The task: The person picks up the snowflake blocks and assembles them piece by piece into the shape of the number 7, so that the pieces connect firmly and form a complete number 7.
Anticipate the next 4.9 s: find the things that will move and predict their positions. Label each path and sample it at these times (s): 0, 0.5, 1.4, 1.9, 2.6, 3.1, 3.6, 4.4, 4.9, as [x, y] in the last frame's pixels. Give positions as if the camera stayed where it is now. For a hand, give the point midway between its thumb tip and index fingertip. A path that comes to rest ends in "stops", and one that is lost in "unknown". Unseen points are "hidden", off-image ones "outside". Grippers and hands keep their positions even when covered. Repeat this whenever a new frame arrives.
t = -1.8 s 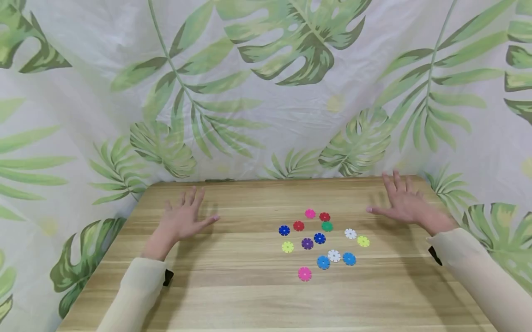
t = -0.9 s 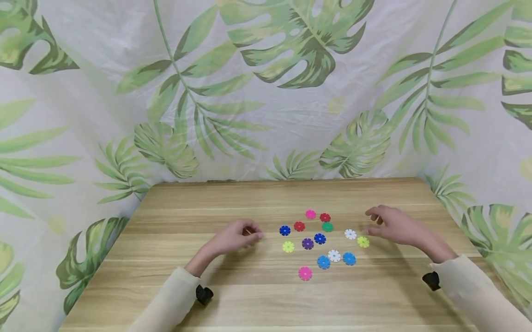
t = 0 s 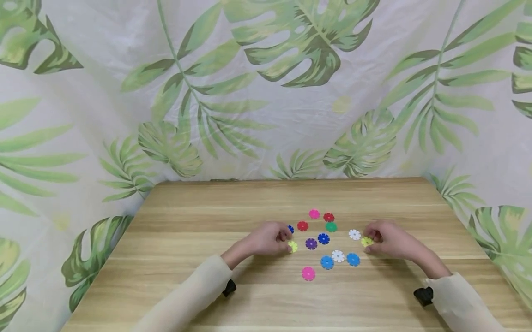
yellow snowflake block: [292, 246] [292, 246] [290, 245] [291, 241] [296, 239] [302, 238] [305, 240] stops
yellow snowflake block: [367, 242] [367, 243] [365, 247] [355, 241] [333, 232] [323, 234] [316, 235] stops
left hand: [281, 242] [282, 246] [281, 245] [280, 240] [285, 238] [289, 236] [293, 237] stops
right hand: [353, 243] [354, 244] [353, 247] [344, 239] [325, 231] [316, 233] [310, 236] [307, 236] [306, 236]

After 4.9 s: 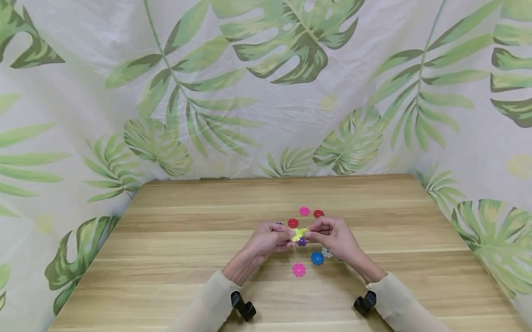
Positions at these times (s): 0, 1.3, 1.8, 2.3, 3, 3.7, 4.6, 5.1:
yellow snowflake block: [297, 235] [320, 225] [320, 226] [319, 226] [307, 227] [296, 233] stops
yellow snowflake block: [303, 231] [329, 223] [328, 223] [327, 223] [317, 225] [306, 231] stops
dark blue snowflake block: hidden [280, 226] [280, 226] [279, 226] [278, 232] [281, 234] [286, 235] [287, 235]
left hand: [285, 233] [271, 227] [270, 226] [269, 227] [267, 229] [269, 231] [274, 233] [275, 234]
right hand: [296, 233] [321, 224] [321, 224] [320, 224] [307, 224] [298, 229] stops

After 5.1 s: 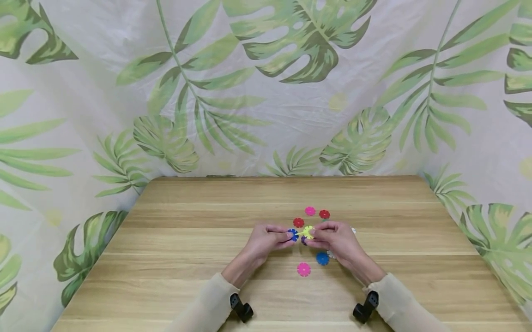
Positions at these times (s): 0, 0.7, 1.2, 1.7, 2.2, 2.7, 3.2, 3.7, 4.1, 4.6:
yellow snowflake block: [300, 234] [311, 228] [336, 216] [336, 219] [326, 223] [312, 227] [308, 228] stops
yellow snowflake block: [308, 232] [320, 227] [344, 217] [345, 220] [334, 223] [321, 226] [316, 227] stops
dark blue snowflake block: [293, 234] [302, 228] [327, 215] [327, 217] [318, 223] [304, 228] [298, 229] stops
purple snowflake block: [304, 241] [304, 241] [304, 241] [307, 241] [301, 234] [288, 231] stops
left hand: [281, 233] [286, 230] [296, 237] [296, 242] [289, 232] [277, 231] stops
right hand: [301, 230] [312, 226] [336, 215] [336, 218] [326, 222] [313, 224] [307, 225] stops

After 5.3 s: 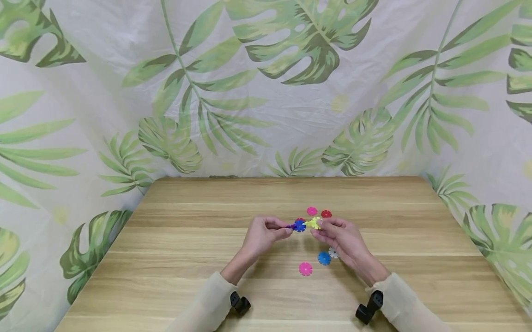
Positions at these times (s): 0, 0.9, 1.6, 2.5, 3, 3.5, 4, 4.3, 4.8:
yellow snowflake block: [308, 224] [331, 222] [336, 222] [326, 222] [319, 223] stops
yellow snowflake block: [316, 223] [340, 222] [345, 221] [334, 221] [327, 222] stops
dark blue snowflake block: [299, 226] [321, 223] [326, 222] [316, 224] [309, 225] [309, 225] [306, 227] stops
purple snowflake block: [291, 227] [312, 226] [317, 225] [308, 227] [300, 229] [300, 229] [299, 231] stops
pink snowflake block: [305, 268] [305, 268] [306, 268] [293, 237] [289, 233] [290, 234] [290, 235] stops
left hand: [282, 229] [293, 255] [298, 267] [282, 234] [277, 230] [278, 232] [279, 233] stops
right hand: [308, 221] [310, 226] [316, 225] [307, 227] [299, 228] [299, 227] [296, 230] stops

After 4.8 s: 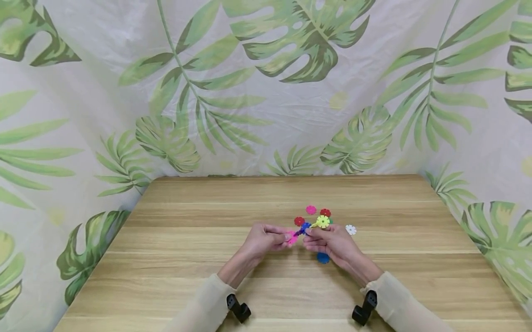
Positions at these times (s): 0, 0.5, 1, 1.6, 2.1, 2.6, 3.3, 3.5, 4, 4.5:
yellow snowflake block: [315, 224] [311, 228] [302, 224] [284, 218] [277, 215] [277, 212] [282, 210] stops
yellow snowflake block: [322, 221] [319, 223] [306, 216] [286, 211] [278, 207] [278, 205] [283, 204] stops
dark blue snowflake block: [305, 228] [303, 232] [300, 232] [281, 226] [275, 222] [275, 219] [281, 218] stops
purple snowflake block: [298, 233] [296, 240] [296, 242] [278, 235] [273, 231] [274, 228] [279, 227] [280, 225] stops
pink snowflake block: [291, 238] [290, 244] [294, 250] [276, 242] [272, 240] [274, 237] [278, 235] [280, 233] stops
light blue snowflake block: [323, 257] [323, 257] [323, 257] [323, 257] [323, 257] [322, 256] [306, 239] [300, 234] [294, 232] [294, 232]
left hand: [279, 235] [280, 243] [283, 249] [268, 243] [263, 239] [264, 237] [267, 232] stops
right hand: [296, 231] [293, 235] [292, 234] [313, 247] [312, 256] [311, 256] [296, 239] [292, 234] [287, 233] [286, 233]

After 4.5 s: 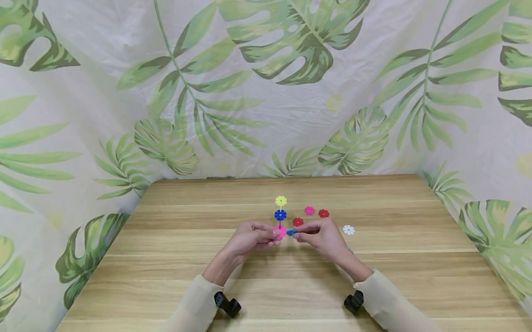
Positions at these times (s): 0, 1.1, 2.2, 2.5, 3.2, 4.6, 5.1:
light blue snowflake block: hidden [348, 252] [348, 252] [346, 252] [347, 251] [307, 234] [300, 235]
right hand: [284, 233] [282, 236] [333, 251] [334, 253] [336, 253] [300, 231] [292, 233]

